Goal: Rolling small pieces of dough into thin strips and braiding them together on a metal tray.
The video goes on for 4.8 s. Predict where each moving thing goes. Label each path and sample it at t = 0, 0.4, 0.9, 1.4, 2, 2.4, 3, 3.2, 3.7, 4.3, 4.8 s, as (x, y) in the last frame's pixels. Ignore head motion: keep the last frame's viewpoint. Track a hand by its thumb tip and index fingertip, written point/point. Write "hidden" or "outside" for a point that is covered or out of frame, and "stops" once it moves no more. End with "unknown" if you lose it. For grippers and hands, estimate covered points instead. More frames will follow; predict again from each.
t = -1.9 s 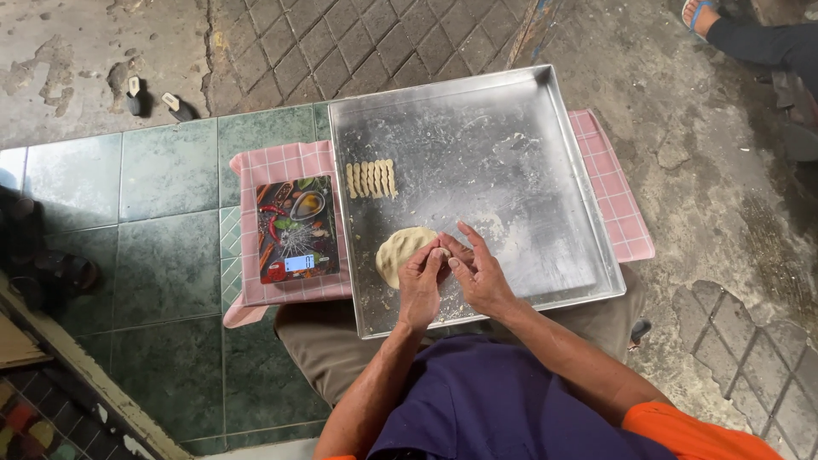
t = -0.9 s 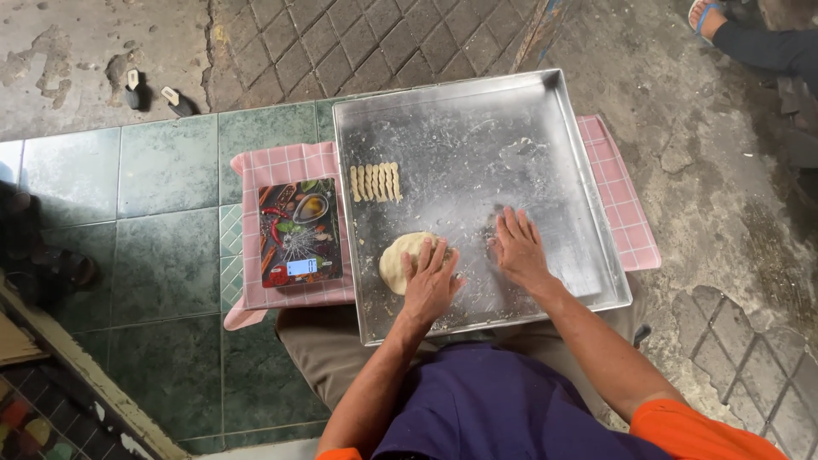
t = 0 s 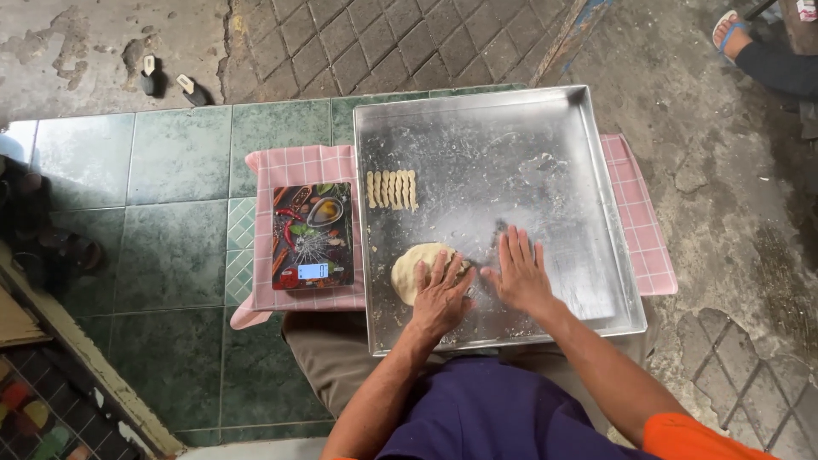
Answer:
small dough piece / twisted strip: hidden hidden hidden hidden hidden hidden hidden (507, 210) (509, 220) (510, 232) hidden
right hand: (481, 272)/(502, 237) (497, 175)/(514, 149) (479, 257)/(500, 225) (497, 167)/(511, 141) (482, 272)/(501, 242) (494, 176)/(509, 146) (489, 215)/(497, 186) (491, 171)/(504, 141) (477, 269)/(478, 232) (507, 236)/(511, 230) (492, 200)/(506, 169)

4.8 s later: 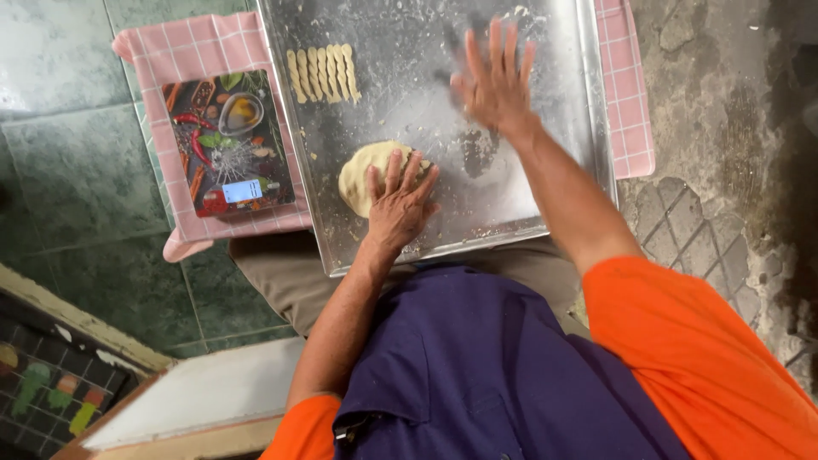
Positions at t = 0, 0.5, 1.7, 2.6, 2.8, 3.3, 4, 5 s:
right hand: (454, 73)/(471, 26) (440, 154)/(460, 108) (451, 59)/(457, 13) (449, 63)/(452, 15) (438, 137)/(443, 87) (463, 70)/(463, 21) (456, 88)/(453, 37) (424, 141)/(417, 89)

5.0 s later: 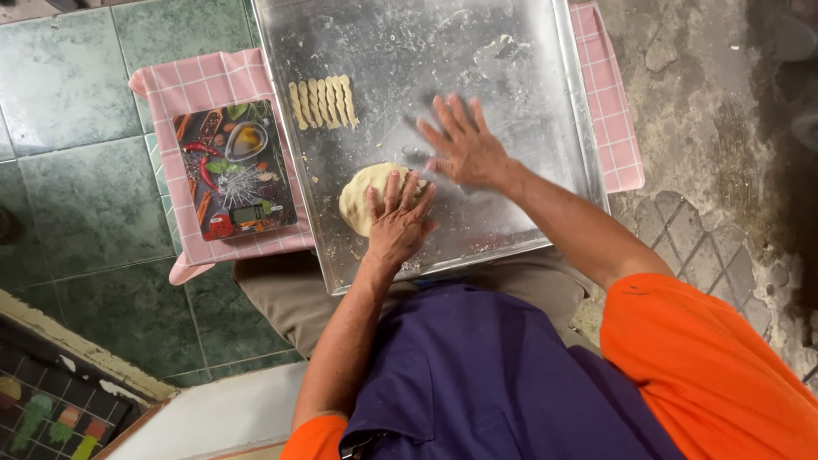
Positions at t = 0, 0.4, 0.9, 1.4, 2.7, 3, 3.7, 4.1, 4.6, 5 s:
small dough piece / twisted strip: (472, 139) (467, 135) (466, 134) (466, 133) (468, 143) (509, 164) (461, 139) (467, 142) (508, 162) (470, 136)
right hand: (422, 162)/(414, 115) (432, 101)/(429, 55) (443, 162)/(439, 115) (452, 119)/(456, 67) (422, 117)/(415, 68) (420, 167)/(414, 118) (448, 121)/(453, 71) (454, 117)/(465, 68) (420, 175)/(411, 124) (426, 99)/(424, 52)

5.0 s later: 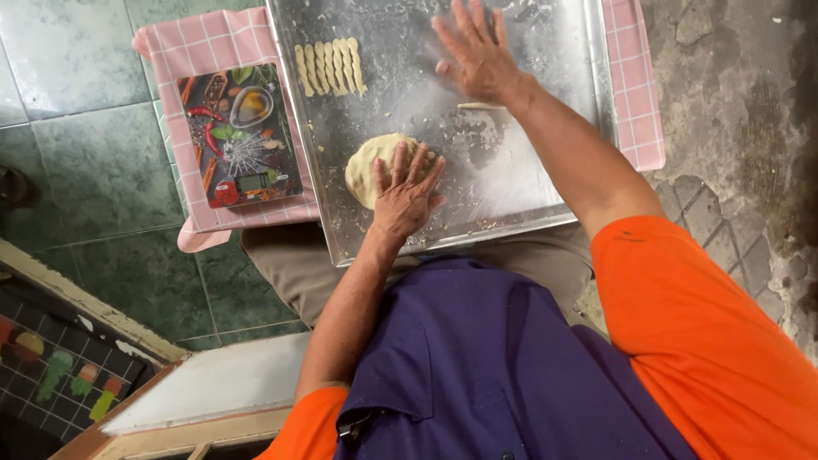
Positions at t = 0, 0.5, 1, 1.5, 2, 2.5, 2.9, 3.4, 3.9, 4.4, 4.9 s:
small dough piece / twisted strip: (481, 106) (510, 137) (489, 110) (480, 114) (496, 100) (489, 117) (506, 118) (499, 117) (476, 134) (456, 145) (453, 170)
left hand: (443, 199)/(442, 160) (443, 199)/(444, 163) (444, 199)/(444, 159) (447, 193)/(444, 155) (406, 173)/(406, 156) (393, 199)/(388, 185) (380, 199)/(387, 185) (408, 183)/(408, 173) (467, 142)/(480, 137) (460, 166)/(458, 146) (448, 177)/(452, 166)
right hand: (436, 65)/(435, 14) (422, 150)/(415, 106) (478, 44)/outside (473, 79)/(494, 28) (524, 69)/(531, 37) (505, 75)/(534, 42) (550, 43)/(548, 29) (510, 119)/(512, 121) (482, 123)/(481, 123) (465, 137)/(467, 124) (466, 174)/(459, 171)

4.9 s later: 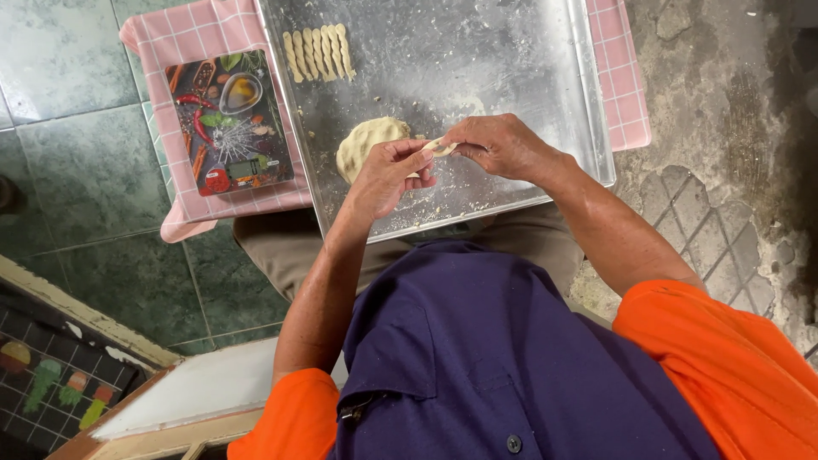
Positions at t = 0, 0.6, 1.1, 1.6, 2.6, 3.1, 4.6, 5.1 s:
small dough piece / twisted strip: (438, 147) (431, 150) (426, 135) (407, 102) (346, 39) (347, 44) (343, 37) (343, 37)
left hand: (434, 153)/(437, 144) (424, 156)/(424, 149) (412, 146)/(410, 134) (393, 121)/(390, 111) (346, 76)/(354, 84) (345, 83)/(352, 81) (346, 127)/(357, 122) (397, 171)/(388, 136)
right hand: (452, 149)/(444, 145) (446, 154)/(438, 142) (441, 135)/(437, 123) (416, 81)/(413, 85) (336, 11)/(342, 22) (339, 18)/(343, 23) (387, 111)/(386, 107) (407, 148)/(395, 125)

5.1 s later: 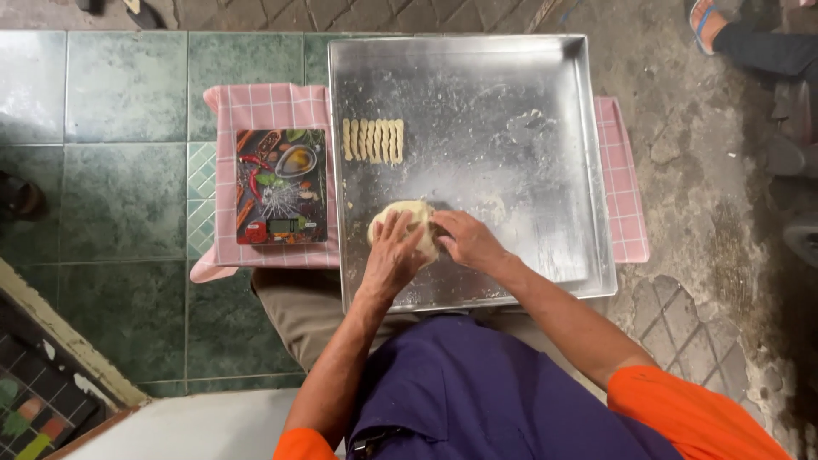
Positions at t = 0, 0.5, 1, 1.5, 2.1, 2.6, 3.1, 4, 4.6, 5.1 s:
small dough piece: hidden hidden hidden (462, 257) (462, 247) (462, 239) (461, 239) (356, 213) (282, 191) (282, 191)
left hand: (426, 259)/(424, 228) (425, 255)/(423, 226) (423, 262)/(423, 226) (459, 264)/(453, 235) (470, 245)/(463, 240) (455, 242)/(457, 228) (458, 237)/(457, 218) (344, 205)/(352, 206) (216, 212)/(209, 201) (187, 237)/(186, 222)
right hand: (438, 239)/(431, 218) (437, 244)/(430, 231) (436, 250)/(431, 240) (461, 253)/(468, 243) (458, 252)/(458, 244) (468, 245)/(465, 237) (456, 244)/(456, 228) (458, 236)/(459, 234) (497, 224)/(502, 216) (496, 220)/(501, 214)

